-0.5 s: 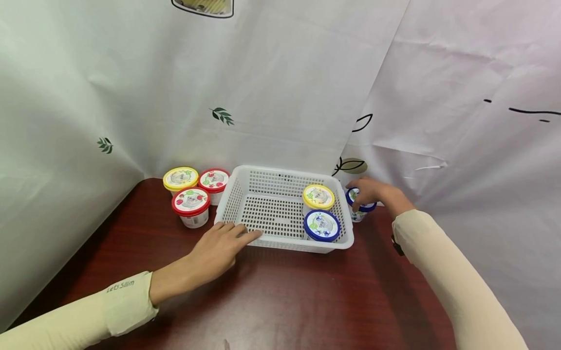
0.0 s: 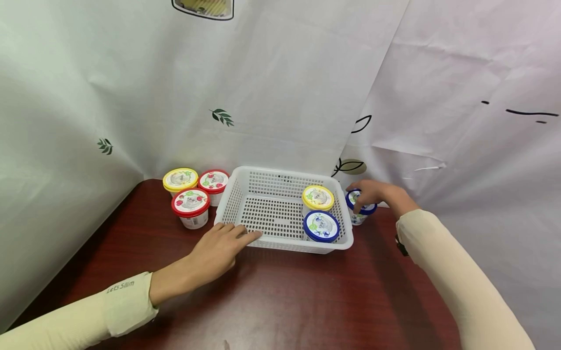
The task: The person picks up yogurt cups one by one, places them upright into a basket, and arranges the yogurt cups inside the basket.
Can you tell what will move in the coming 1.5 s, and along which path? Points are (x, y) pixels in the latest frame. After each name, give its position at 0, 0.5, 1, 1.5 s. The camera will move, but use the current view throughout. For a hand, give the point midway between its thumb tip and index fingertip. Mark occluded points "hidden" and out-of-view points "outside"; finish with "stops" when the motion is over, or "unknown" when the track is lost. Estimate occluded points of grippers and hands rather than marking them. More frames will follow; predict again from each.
yogurt cup with blue lid: (359, 207) (362, 204) (365, 198) (365, 189)
right hand: (349, 202) (353, 199) (357, 193) (356, 185)

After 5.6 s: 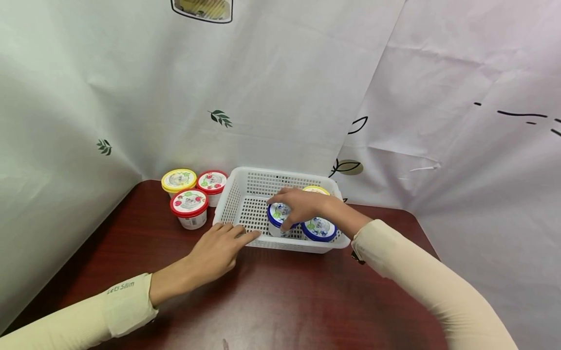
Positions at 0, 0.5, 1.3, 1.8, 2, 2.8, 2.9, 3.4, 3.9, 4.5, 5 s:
left hand: (242, 243) (242, 242) (242, 242) (244, 242) (246, 241) (213, 198) (209, 197) (204, 199) (202, 200) (201, 208) (198, 214)
right hand: (270, 218) (269, 221) (270, 220) (278, 220) (281, 219) (311, 223) (314, 226) (326, 250) stops

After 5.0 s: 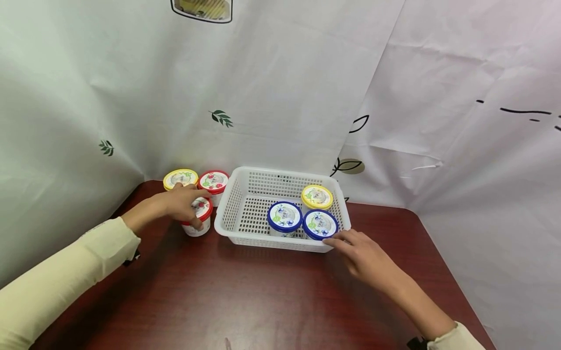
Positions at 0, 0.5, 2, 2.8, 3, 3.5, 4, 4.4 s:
yogurt cup with red lid: (195, 215) (194, 217) (198, 203) (203, 195) (203, 194) (204, 194) (214, 195) (232, 199)
left hand: (199, 214) (199, 216) (204, 203) (211, 197) (212, 196) (212, 195) (223, 197) (240, 202)

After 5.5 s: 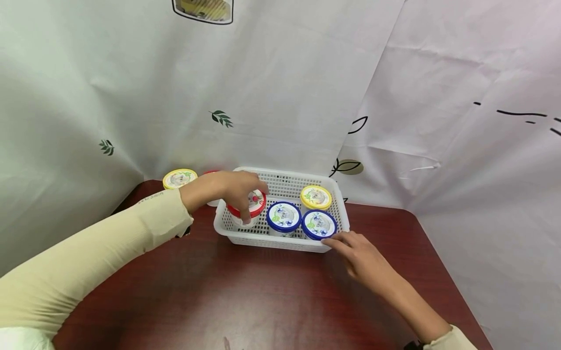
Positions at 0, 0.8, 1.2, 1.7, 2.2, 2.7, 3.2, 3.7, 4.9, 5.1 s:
left hand: (255, 210) (255, 215) (254, 219) (255, 222) (258, 221) (257, 221) (258, 217) (252, 209) (223, 189) (217, 187)

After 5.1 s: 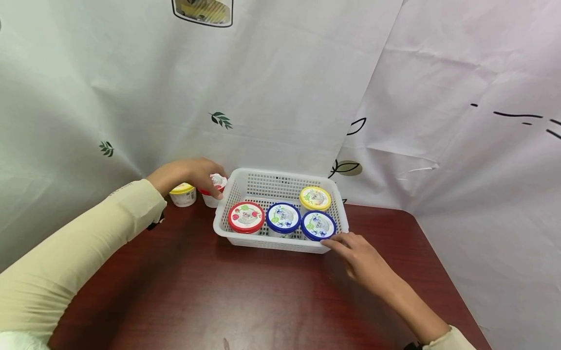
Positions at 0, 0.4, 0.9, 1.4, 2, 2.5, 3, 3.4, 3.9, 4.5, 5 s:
left hand: (217, 189) (204, 185) (189, 182) (184, 181) (185, 181) (184, 183) (183, 185) (184, 185) (182, 189) stops

